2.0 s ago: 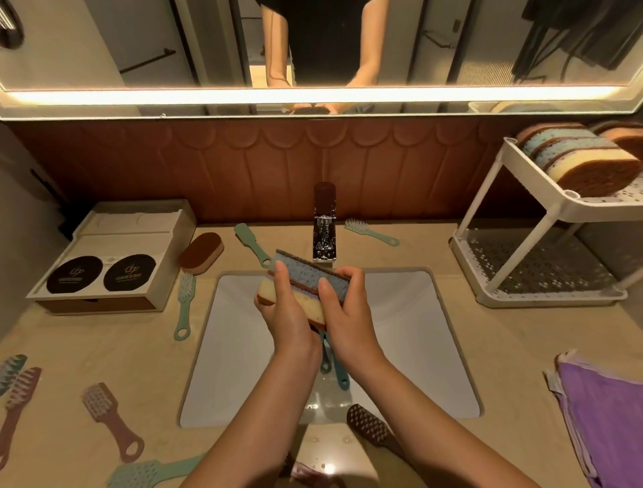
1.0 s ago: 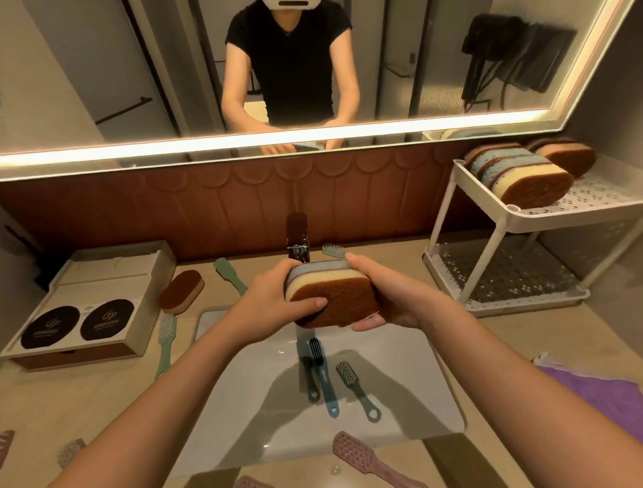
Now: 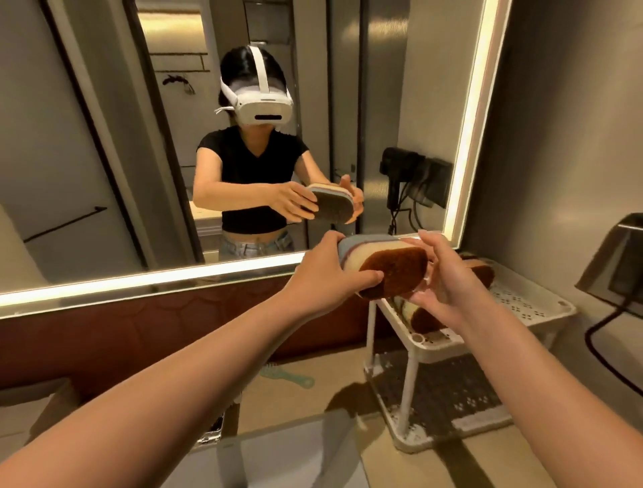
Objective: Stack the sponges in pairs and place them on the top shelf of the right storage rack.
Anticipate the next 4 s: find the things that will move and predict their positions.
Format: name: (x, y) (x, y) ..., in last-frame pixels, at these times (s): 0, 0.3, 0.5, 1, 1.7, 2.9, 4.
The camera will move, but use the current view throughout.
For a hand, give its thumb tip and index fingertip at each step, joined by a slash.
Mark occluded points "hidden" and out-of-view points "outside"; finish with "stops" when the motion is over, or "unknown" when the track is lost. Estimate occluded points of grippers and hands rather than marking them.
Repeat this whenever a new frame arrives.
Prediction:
blue and yellow sponge pair: (385, 267) (457, 264) (483, 265) (493, 277) (481, 292) (490, 296) (490, 296)
left hand: (382, 269)/(354, 236) (466, 278)/(440, 236) (493, 283)/(464, 238) (455, 299)/(437, 264) (456, 302)/(438, 268) (267, 385)/(261, 372) outside
right hand: (412, 236)/(394, 243) (460, 240)/(459, 243) (492, 245)/(492, 248) (510, 256)/(515, 257) (492, 269)/(493, 273) (279, 358)/(281, 350) outside/(75, 467)

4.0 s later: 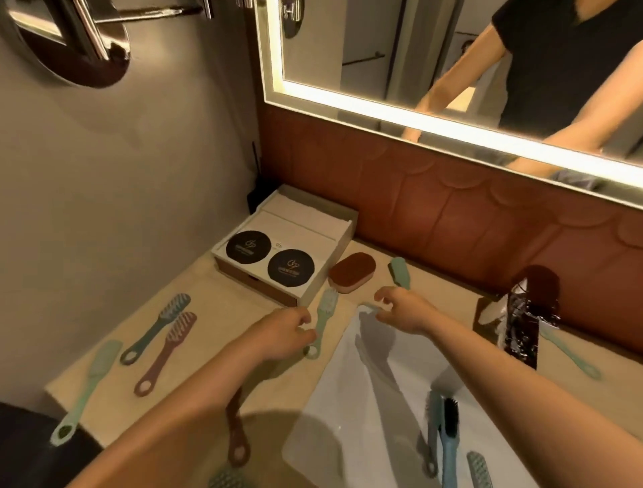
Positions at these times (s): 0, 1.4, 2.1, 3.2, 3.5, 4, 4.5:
orange and brown sponge: (352, 272) (376, 285) (467, 401) outside outside outside outside
left hand: (318, 329)/(312, 318) (360, 264)/(371, 288) (484, 395)/(475, 385) outside outside unknown
right hand: (373, 311)/(373, 296) (387, 301)/(395, 264) (506, 397)/(496, 382) outside outside unknown

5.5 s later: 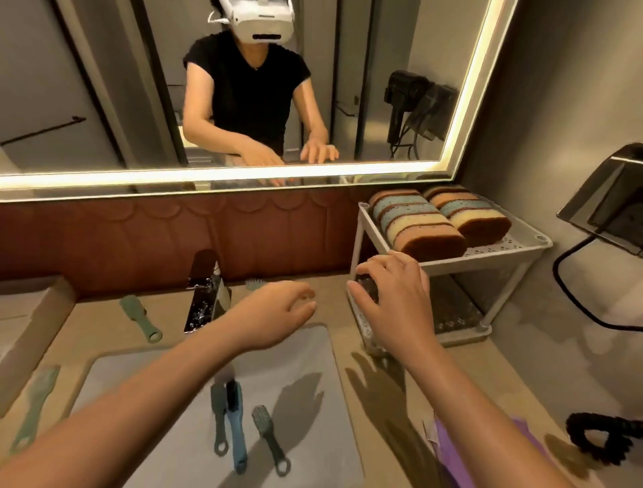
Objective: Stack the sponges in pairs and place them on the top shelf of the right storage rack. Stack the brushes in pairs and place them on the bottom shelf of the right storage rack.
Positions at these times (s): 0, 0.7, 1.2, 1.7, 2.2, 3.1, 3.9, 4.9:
pink brush: outside outside outside outside outside (402, 351) (399, 338) (399, 338)
pink brush: outside outside outside outside (174, 476) (297, 368) (313, 373) (350, 381)
left hand: (318, 299)/(320, 289) outside outside outside outside (270, 366)/(276, 365) (299, 357)/(303, 356) (341, 364)/(346, 370)
right hand: (349, 276)/(354, 262) (233, 487)/(242, 460) outside outside outside/(227, 480) (390, 347)/(387, 333) (389, 340)/(383, 335) (338, 381)/(334, 352)

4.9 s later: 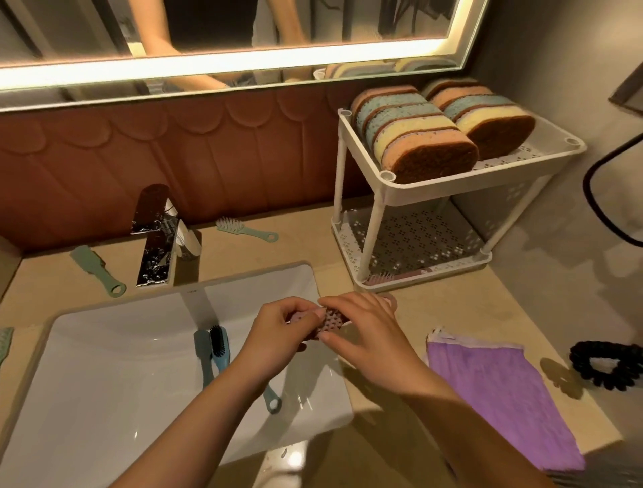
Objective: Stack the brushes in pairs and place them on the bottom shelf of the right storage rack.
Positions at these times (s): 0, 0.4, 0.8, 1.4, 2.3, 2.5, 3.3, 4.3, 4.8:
pink brush: (340, 317) (399, 284) (399, 252) (394, 259) (394, 263) (392, 261) (394, 263) (388, 267) (388, 267)
left hand: (322, 307)/(328, 314) (367, 275)/(362, 272) (380, 240)/(378, 229) (377, 242)/(378, 236) (377, 243)/(378, 236) (377, 242)/(378, 237) (373, 261)/(364, 243) (180, 409)/(177, 418) (187, 384)/(186, 388)
right hand: (318, 327)/(314, 294) (387, 292)/(386, 270) (392, 255)/(390, 244) (377, 258)/(372, 258) (382, 265)/(375, 260) (381, 259)/(376, 258) (383, 265)/(383, 262) (248, 383)/(248, 382) (243, 369)/(255, 354)

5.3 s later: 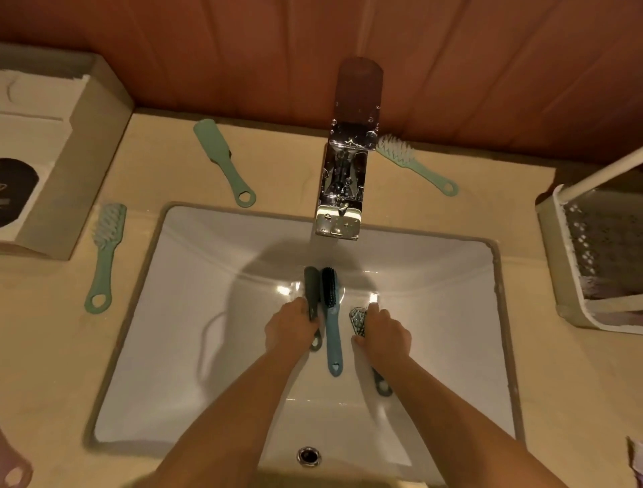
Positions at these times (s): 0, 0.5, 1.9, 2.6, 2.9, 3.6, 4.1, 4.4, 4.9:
teal brush: (369, 347) (370, 349) (618, 396) (639, 277) (626, 264) (613, 273) outside stops
teal brush: (313, 307) (306, 322) (478, 342) (517, 300) (501, 306) (502, 309) (547, 318) (586, 334) outside
left hand: (311, 313)/(306, 315) (302, 334)/(300, 342) (502, 354)/(502, 413) (540, 302)/(554, 330) (521, 309)/(534, 334) (523, 316)/(541, 340) (581, 325)/(603, 359) outside outside
right hand: (354, 328)/(370, 310) (362, 338)/(369, 325) (621, 380)/(613, 344) (638, 274)/(626, 254) (627, 256)/(612, 249) (622, 267)/(603, 256) outside outside outside

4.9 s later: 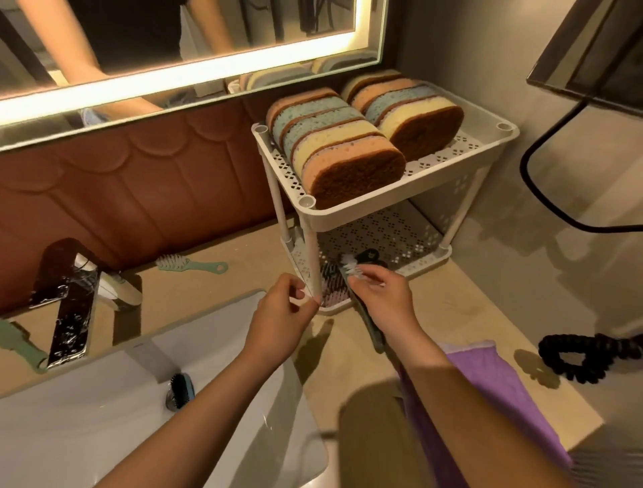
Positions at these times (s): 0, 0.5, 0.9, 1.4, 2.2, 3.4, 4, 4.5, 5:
teal brush: (364, 303) (331, 253) (328, 259) (334, 254) (348, 250) (348, 250) hidden hidden hidden
mint green brush: (20, 344) (20, 344) (20, 344) (20, 344) (20, 344) (20, 344) (20, 344) (18, 347) (5, 397)
mint green brush: (192, 266) (192, 266) (192, 266) (192, 266) (192, 266) (192, 266) (180, 258) (185, 259) (180, 288)
left hand: (320, 294)/(308, 289) (322, 267)/(322, 265) (319, 268)/(322, 267) (320, 269)/(321, 266) (318, 276)/(306, 263) outside/(11, 433) (3, 354)/outside (32, 345)/(11, 356) (14, 389)/(6, 404)
right hand: (344, 277)/(349, 268) (325, 242)/(326, 229) (320, 245)/(320, 232) (325, 248)/(323, 240) (342, 275)/(336, 271) (133, 344)/(136, 348) (164, 271)/(172, 255) (171, 269)/(175, 248) (153, 299)/(156, 276)

